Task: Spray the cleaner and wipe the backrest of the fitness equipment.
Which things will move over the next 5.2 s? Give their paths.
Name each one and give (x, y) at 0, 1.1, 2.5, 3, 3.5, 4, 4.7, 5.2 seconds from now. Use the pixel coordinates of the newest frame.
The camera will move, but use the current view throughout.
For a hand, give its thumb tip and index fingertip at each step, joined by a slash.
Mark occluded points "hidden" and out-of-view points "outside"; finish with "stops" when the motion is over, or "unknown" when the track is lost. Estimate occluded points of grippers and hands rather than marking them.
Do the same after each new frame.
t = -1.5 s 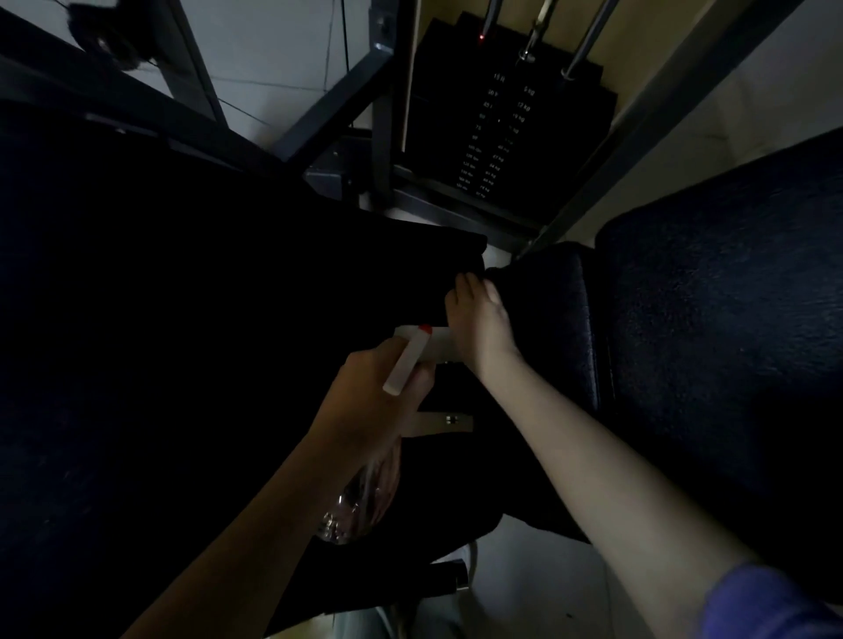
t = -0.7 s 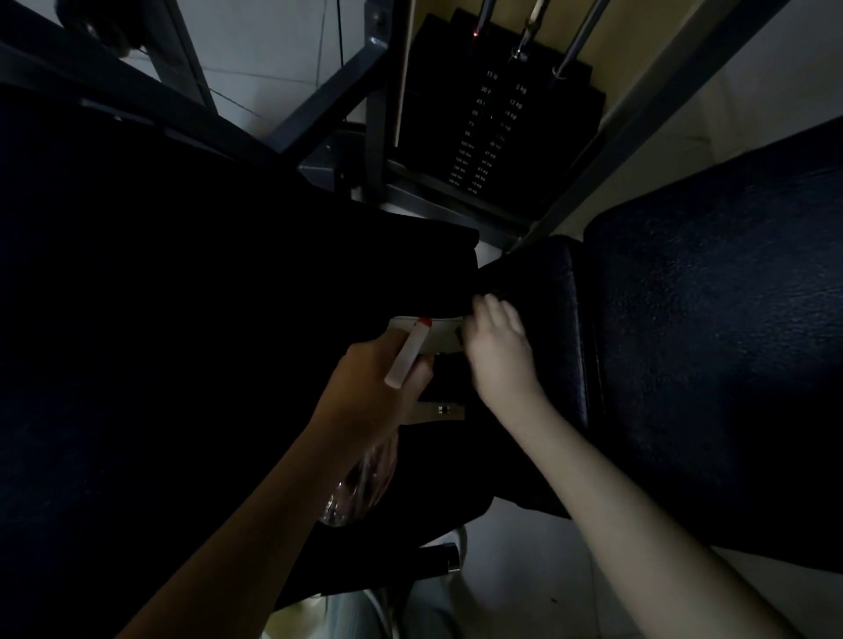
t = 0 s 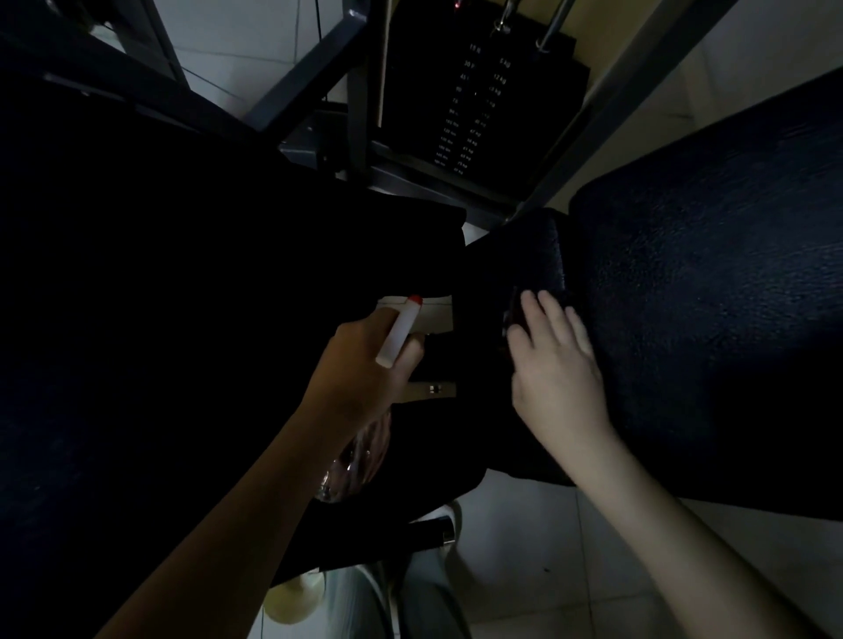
pink spray bottle with white and red nozzle: (367, 419) (373, 431) outside hidden outside outside outside outside
dark brown towel: (537, 308) (472, 434) outside outside outside outside outside outside
left hand: (420, 327)/(413, 294) (425, 348)/(408, 335) outside unknown
right hand: (534, 374)/(522, 348) (468, 480)/(459, 471) outside outside outside outside outside outside

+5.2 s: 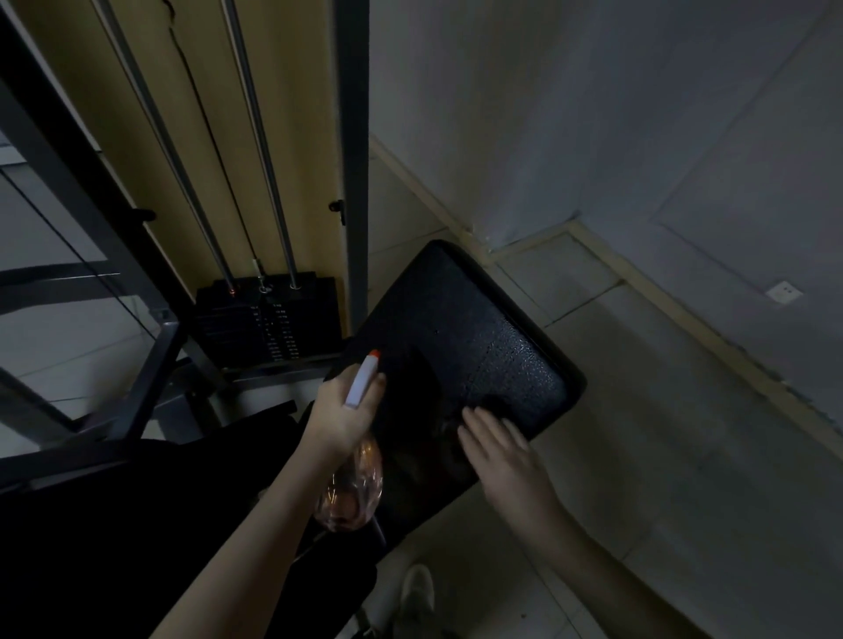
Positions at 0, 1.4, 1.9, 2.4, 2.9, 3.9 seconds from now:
pink spray bottle with white and red nozzle: (356, 456) (314, 448) (301, 452) (290, 474) (289, 515) (305, 580)
dark brown towel: (485, 415) (436, 340) (376, 360) (367, 321) (398, 318) (444, 350)
left hand: (382, 373)/(382, 383) (335, 371)/(336, 385) (320, 381)/(322, 374) (321, 402)/(321, 410) (336, 441)/(334, 456) (352, 500)/(358, 487)
right hand: (484, 452)/(468, 432) (436, 385)/(419, 353) (378, 391)/(360, 355) (364, 355)/(352, 323) (403, 352)/(391, 327) (442, 383)/(436, 345)

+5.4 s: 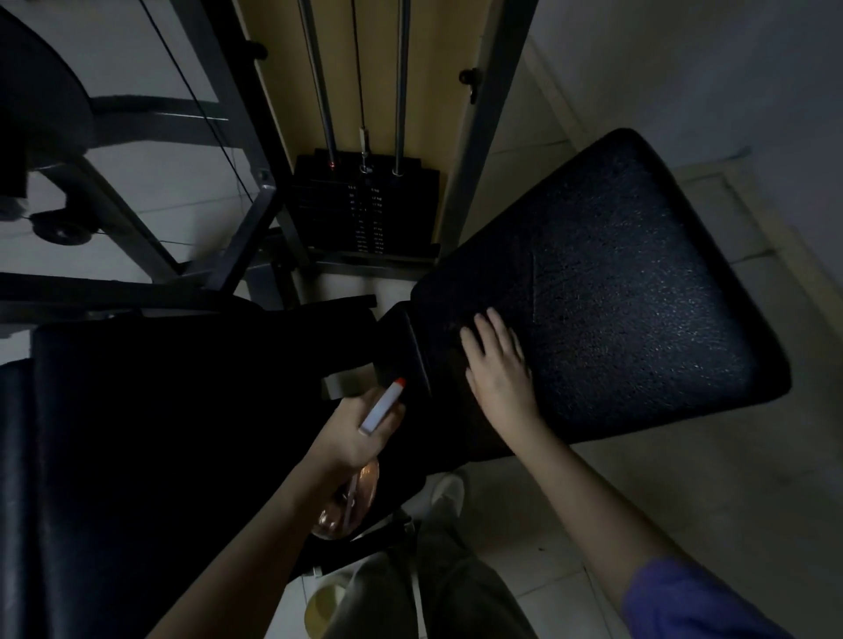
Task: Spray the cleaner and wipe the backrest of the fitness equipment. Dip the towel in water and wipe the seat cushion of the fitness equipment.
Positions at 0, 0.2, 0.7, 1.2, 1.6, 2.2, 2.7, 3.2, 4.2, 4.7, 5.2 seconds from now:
pink spray bottle with white and red nozzle: (358, 472) (355, 466) (357, 438) (340, 428) (331, 441) (359, 445) (392, 492) outside outside outside outside
dark brown towel: (483, 331) (431, 382) (474, 239) (455, 298) (415, 318) (502, 306) (507, 398) (490, 480) outside (362, 638) (353, 621)
left hand: (401, 404)/(398, 406) (401, 398)/(393, 397) (395, 369)/(389, 384) (378, 358)/(376, 370) (369, 372)/(365, 371) (404, 380)/(395, 390) (441, 426)/(427, 431) (470, 584)/(447, 559) outside outside outside
right hand: (482, 371)/(472, 335) (431, 409)/(426, 397) (471, 272)/(466, 244) (463, 344)/(452, 323) (413, 337)/(401, 316) (502, 351)/(492, 323) (510, 439)/(499, 436) (494, 481)/(478, 453) outside (349, 635)/(355, 630) (338, 619)/(340, 617)

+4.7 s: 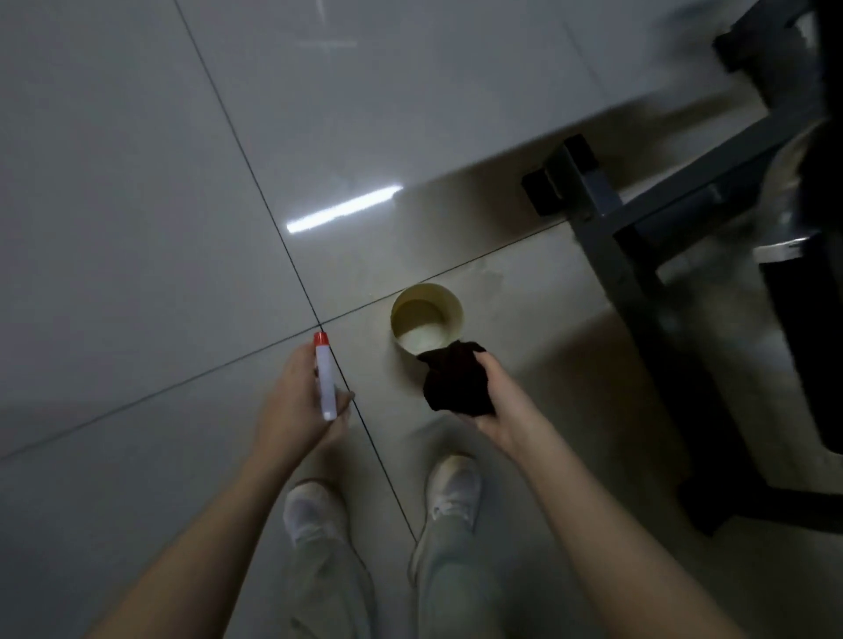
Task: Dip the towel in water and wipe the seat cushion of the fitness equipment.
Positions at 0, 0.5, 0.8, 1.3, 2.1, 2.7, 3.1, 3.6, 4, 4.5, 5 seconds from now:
pink spray bottle with white and red nozzle: (327, 395) (326, 350) (319, 354) stops
dark brown towel: (457, 378) (441, 358) (434, 347) (434, 342) (459, 333) (432, 322) (437, 318) (454, 339) (440, 315) (438, 309) (462, 340)
left hand: (352, 391)/(328, 350) (345, 354)/(313, 318) (308, 361)/(283, 314) (429, 332)/(438, 296) (433, 324)/(453, 274) (417, 318)/(419, 319) (433, 331)/(432, 308) (445, 345)/(466, 291) (427, 305)/(429, 306) (433, 322)/(433, 314) (450, 320)/(461, 297)
right hand: (469, 355)/(457, 364) (448, 333)/(439, 337) (433, 313)/(431, 327) (422, 315)/(405, 326) (428, 346)/(425, 337) (432, 319)/(428, 320) (431, 325)/(434, 322) (440, 364)/(446, 351) (433, 320)/(432, 317) (437, 303)/(438, 298) (442, 352)/(455, 337)

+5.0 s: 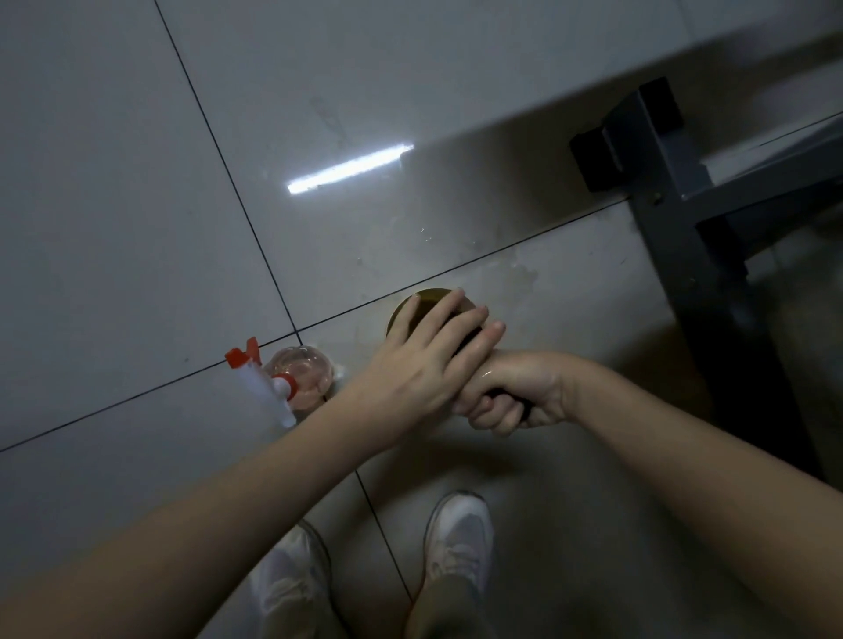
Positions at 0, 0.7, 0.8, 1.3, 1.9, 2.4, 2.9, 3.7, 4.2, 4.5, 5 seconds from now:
pink spray bottle with white and red nozzle: (286, 381) (286, 381) (286, 381) (286, 381) (286, 381) (286, 381) (286, 381) (325, 438) outside hidden hidden
dark brown towel: (490, 394) (458, 361) (458, 354) (447, 342) (454, 344) (451, 350) (435, 359) (482, 401) (791, 466) hidden hidden
left hand: (474, 364)/(491, 325) (456, 333)/(467, 314) (452, 329)/(458, 317) (445, 356)/(446, 357) (453, 365)/(460, 369) (418, 353)/(421, 306) (229, 436)/(197, 367) (339, 430)/(324, 371) outside/(514, 440) unknown
right hand: (458, 405)/(481, 393) (438, 375)/(452, 365) (445, 358)/(447, 352) (446, 331)/(447, 321) (469, 364)/(468, 341) (424, 379)/(455, 346) (463, 333)/(461, 333) (510, 380)/(488, 374) outside/(793, 399) unknown

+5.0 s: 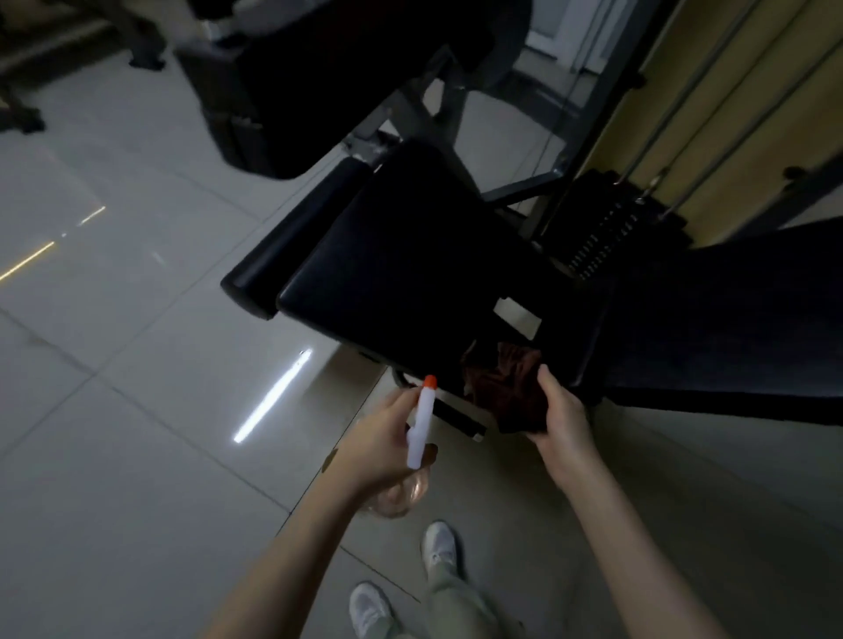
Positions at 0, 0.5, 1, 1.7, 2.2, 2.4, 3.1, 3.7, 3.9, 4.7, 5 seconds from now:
pink spray bottle with white and red nozzle: (407, 468) (557, 400) (613, 315) (638, 261) (663, 262) (677, 266) (672, 239) (649, 242) (643, 242) (621, 239) (603, 247)
dark brown towel: (506, 385) (763, 336) outside outside (824, 347) outside outside outside (793, 273) (827, 256) (706, 266)
left hand: (437, 442)/(432, 385) (596, 388)/(597, 352) (643, 302)/(663, 278) (674, 247)/(700, 227) (707, 251)/(728, 230) (733, 252)/(745, 242) (759, 223)/(757, 222) (733, 215)/(710, 236) (724, 217)/(702, 234) (681, 225)/(682, 227) (666, 227)/(645, 240)
right hand: (536, 368)/(522, 363) (806, 319)/(798, 318) outside outside (790, 351)/(828, 345) outside (796, 287)/outside (808, 242)/outside (745, 298)/(776, 261) (776, 279)/(813, 249) (671, 272)/(692, 248)

